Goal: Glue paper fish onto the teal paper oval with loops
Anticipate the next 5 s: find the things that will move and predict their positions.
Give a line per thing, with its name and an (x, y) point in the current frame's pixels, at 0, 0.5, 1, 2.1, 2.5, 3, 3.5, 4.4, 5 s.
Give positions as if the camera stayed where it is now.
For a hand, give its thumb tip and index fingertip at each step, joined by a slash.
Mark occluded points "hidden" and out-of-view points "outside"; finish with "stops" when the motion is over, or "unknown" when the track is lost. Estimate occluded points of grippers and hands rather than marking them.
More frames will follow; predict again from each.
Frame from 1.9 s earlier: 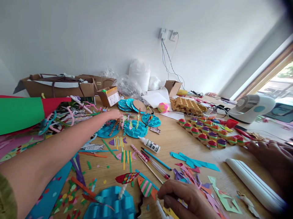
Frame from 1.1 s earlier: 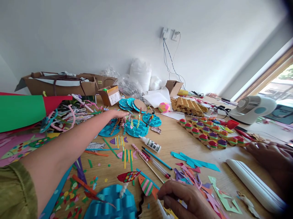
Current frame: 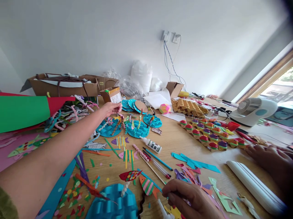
green and yellow striped paper fish on pink pipe cleaner: (109, 93) (117, 91) (144, 150) outside outside (118, 210) outside outside outside
left hand: (122, 104)/(123, 105) (117, 104)/(113, 100) (117, 209)/(108, 204) outside outside outside outside unknown

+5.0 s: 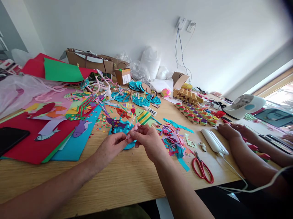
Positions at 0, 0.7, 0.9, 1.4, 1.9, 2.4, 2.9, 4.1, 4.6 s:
green and yellow striped paper fish on pink pipe cleaner: (144, 117) (141, 120) (141, 120) (142, 125) (138, 123) (134, 123) (133, 124) stops
left hand: (133, 138)/(129, 146) (132, 141)/(129, 146) (132, 141)/(129, 147) (127, 140)/(127, 144) (128, 141)/(124, 146) (113, 147)/(122, 146) (123, 128)/(132, 121) (117, 141)/(129, 136) (120, 138)/(130, 134)
right hand: (129, 132)/(132, 133) (127, 134)/(131, 136) (127, 134)/(130, 136) (127, 134)/(129, 137) (128, 132)/(129, 135) (129, 133)/(128, 134) (126, 133)/(126, 133) (128, 133)/(126, 132) (128, 132)/(128, 127)

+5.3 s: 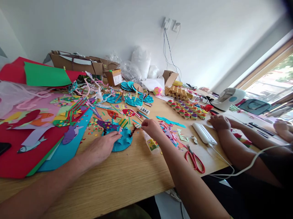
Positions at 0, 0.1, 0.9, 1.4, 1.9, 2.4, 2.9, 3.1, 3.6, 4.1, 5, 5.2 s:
orange and green striped paper fish on dark pipe cleaner: (138, 126) (138, 126) (136, 126) (134, 128) (135, 127) (136, 127) (140, 120) (139, 122) (141, 127) (138, 128) stops
right hand: (142, 127)/(141, 127) (144, 127)/(143, 127) (138, 131)/(136, 131) (134, 129)/(135, 129) (133, 129)/(133, 129) (135, 129)/(134, 130) (135, 129)/(138, 125) (135, 130)/(138, 123) (135, 131)/(136, 130) (131, 134)/(132, 132) (130, 136)/(130, 136) (130, 135)/(130, 134)

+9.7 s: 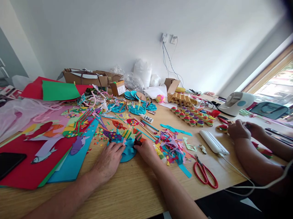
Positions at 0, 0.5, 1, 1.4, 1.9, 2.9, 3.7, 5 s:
left hand: (120, 153)/(126, 148) (120, 153)/(126, 148) (120, 154)/(126, 148) (119, 155)/(127, 148) (121, 161)/(126, 147) stops

